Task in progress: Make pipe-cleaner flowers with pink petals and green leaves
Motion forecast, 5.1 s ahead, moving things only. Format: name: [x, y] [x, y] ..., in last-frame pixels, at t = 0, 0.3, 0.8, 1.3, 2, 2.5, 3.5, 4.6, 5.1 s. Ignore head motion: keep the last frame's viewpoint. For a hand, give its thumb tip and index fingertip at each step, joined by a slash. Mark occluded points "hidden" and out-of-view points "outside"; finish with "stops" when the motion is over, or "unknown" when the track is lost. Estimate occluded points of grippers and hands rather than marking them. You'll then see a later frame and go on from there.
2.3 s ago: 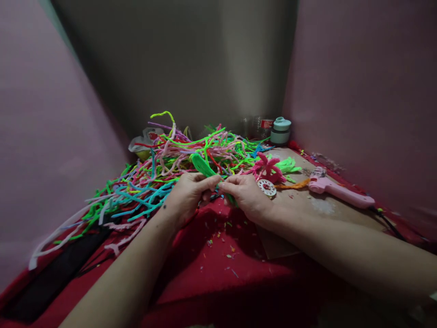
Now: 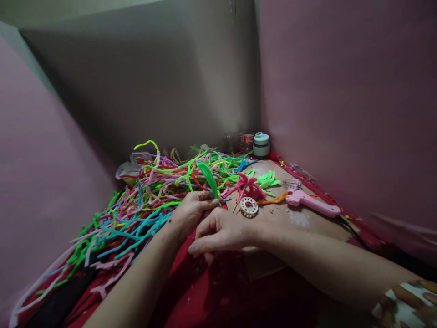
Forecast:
green pipe-cleaner leaf: [209, 179] [234, 185] [222, 183] [206, 178] [202, 179] [205, 173] [215, 169] [219, 171] [224, 174]
pink pipe-cleaner flower: [247, 184] [245, 179] [242, 172] [235, 164] [238, 161] [244, 162] [235, 165] [237, 171] [240, 169]
left hand: [222, 202]/[215, 206] [241, 207]/[235, 211] [240, 201]/[236, 199] [227, 198]/[225, 195] [230, 196]/[228, 196] [223, 191]/[227, 187] [227, 195]/[226, 200] [229, 196]/[231, 208] [228, 196]/[226, 210]
right hand: [191, 248]/[204, 257] [239, 183]/[242, 195] [238, 193]/[238, 198] [224, 193]/[221, 190] [225, 190]/[228, 191] [229, 190]/[230, 189] [226, 192]/[229, 192] [226, 195]/[229, 194] [224, 201]/[224, 196]

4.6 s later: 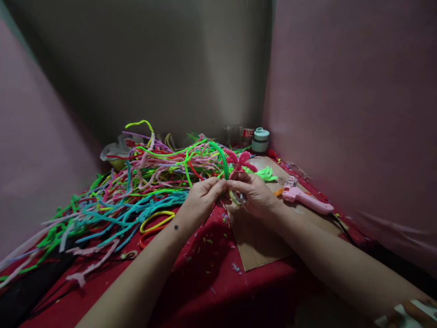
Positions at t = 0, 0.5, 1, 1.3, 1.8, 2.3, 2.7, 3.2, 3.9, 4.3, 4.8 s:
green pipe-cleaner leaf: [222, 159] [226, 162] [226, 161] [229, 156] [234, 174] [266, 173] [247, 170] [248, 175] [243, 167] [228, 167] [213, 155]
pink pipe-cleaner flower: [240, 161] [243, 160] [242, 155] [248, 160] [246, 161] [243, 176] [242, 154] [241, 155] [244, 155] [238, 157] [238, 158]
left hand: [231, 185]/[231, 198] [229, 186]/[225, 199] [227, 184]/[223, 197] [226, 185]/[222, 198] [226, 189]/[225, 203] [226, 211]/[223, 222] [227, 183]/[229, 189] [227, 187]/[228, 191] [231, 188]/[226, 196] [223, 187]/[225, 193] [222, 190]/[218, 195]
right hand: [227, 184]/[229, 184] [225, 190]/[224, 185] [228, 187]/[230, 182] [230, 186]/[229, 183] [230, 192]/[229, 186] unknown

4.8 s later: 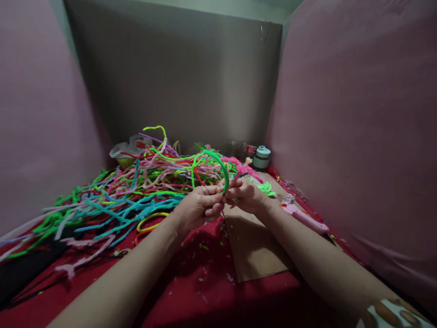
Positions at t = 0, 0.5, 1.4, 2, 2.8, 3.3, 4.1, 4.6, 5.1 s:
green pipe-cleaner leaf: [221, 163] [220, 163] [224, 167] [221, 162] [230, 181] [236, 174] [249, 179] [242, 179] [234, 181]
pink pipe-cleaner flower: [242, 169] [237, 165] [242, 164] [240, 167] [243, 172] [237, 163] [236, 162] [233, 164] [232, 165]
right hand: [226, 195]/[224, 192] [224, 188]/[225, 187] [225, 193]/[223, 187] [222, 188]/[223, 184] [226, 201]/[218, 191] [224, 187]/[225, 186] [226, 194]/[226, 193] [223, 188]/[220, 188] [216, 193]/[215, 191]

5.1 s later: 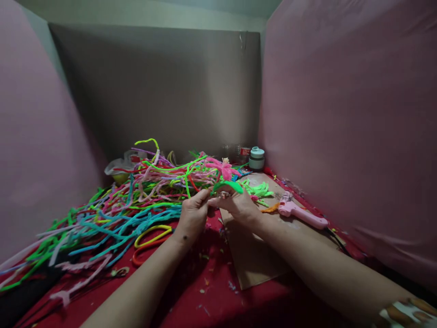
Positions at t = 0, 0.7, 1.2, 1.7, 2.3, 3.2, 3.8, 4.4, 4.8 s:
green pipe-cleaner leaf: [227, 185] [204, 174] [199, 174] [187, 182] [188, 180] [186, 183] [207, 165] [214, 165] [216, 167]
pink pipe-cleaner flower: [224, 169] [226, 168] [224, 169] [215, 177] [212, 174] [215, 169] [230, 163] [234, 167] [230, 161]
left hand: [213, 200]/[217, 201] [221, 203]/[220, 204] [214, 190]/[208, 176] [205, 185]/[204, 179] [198, 182]/[202, 184] [210, 192]/[207, 192] [221, 197]/[218, 196] [216, 195]/[216, 202] [219, 192]/[216, 200]
right hand: [210, 199]/[209, 197] [215, 193]/[214, 201] [214, 194]/[212, 200] [206, 206]/[202, 209] [209, 204]/[206, 206] [211, 203]/[205, 199] [218, 188]/[216, 192] [214, 193]/[209, 193] [218, 189]/[213, 188]

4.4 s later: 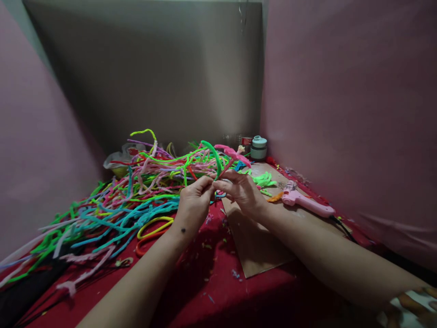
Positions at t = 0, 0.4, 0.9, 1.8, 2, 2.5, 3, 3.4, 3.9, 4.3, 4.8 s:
green pipe-cleaner leaf: [214, 153] [216, 155] [230, 164] [240, 167] [242, 168] [241, 176] [237, 177] [233, 165] [217, 157] [212, 158] [212, 158]
pink pipe-cleaner flower: [235, 155] [231, 148] [229, 148] [226, 148] [228, 150] [237, 156] [233, 156] [231, 151] [233, 156] [235, 157] [235, 161]
left hand: [217, 185]/[217, 193] [220, 182]/[217, 190] [222, 185]/[224, 188] [221, 186]/[223, 188] [221, 186]/[223, 189] [218, 190]/[214, 182] [214, 187]/[217, 192] [220, 182]/[220, 184] [221, 189]/[223, 187] [220, 189]/[224, 196] [218, 190]/[219, 197]
right hand: [215, 183]/[210, 183] [219, 179]/[214, 177] [220, 179]/[214, 179] [222, 181]/[218, 184] [221, 182]/[219, 187] [223, 179]/[219, 177] [218, 183]/[216, 189] [219, 182]/[216, 188] [219, 186]/[214, 190] [220, 189]/[215, 188] [217, 183]/[220, 191]

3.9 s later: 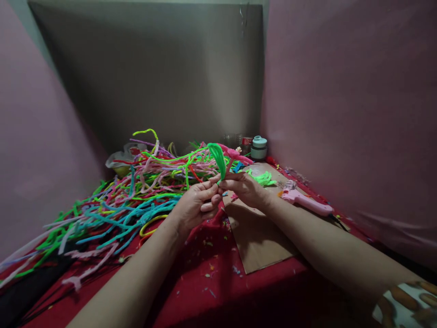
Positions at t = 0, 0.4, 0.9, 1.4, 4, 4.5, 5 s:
green pipe-cleaner leaf: [218, 157] [213, 157] [213, 157] [223, 163] [230, 180] [217, 168] [204, 163]
pink pipe-cleaner flower: [234, 155] [235, 156] [236, 161] [228, 152] [226, 161] [222, 157] [224, 157]
left hand: [221, 188]/[223, 186] [221, 187]/[224, 194] [219, 189]/[220, 196] [222, 184]/[227, 181] [208, 193]/[213, 199] [211, 185]/[213, 194] [208, 192]/[207, 208]

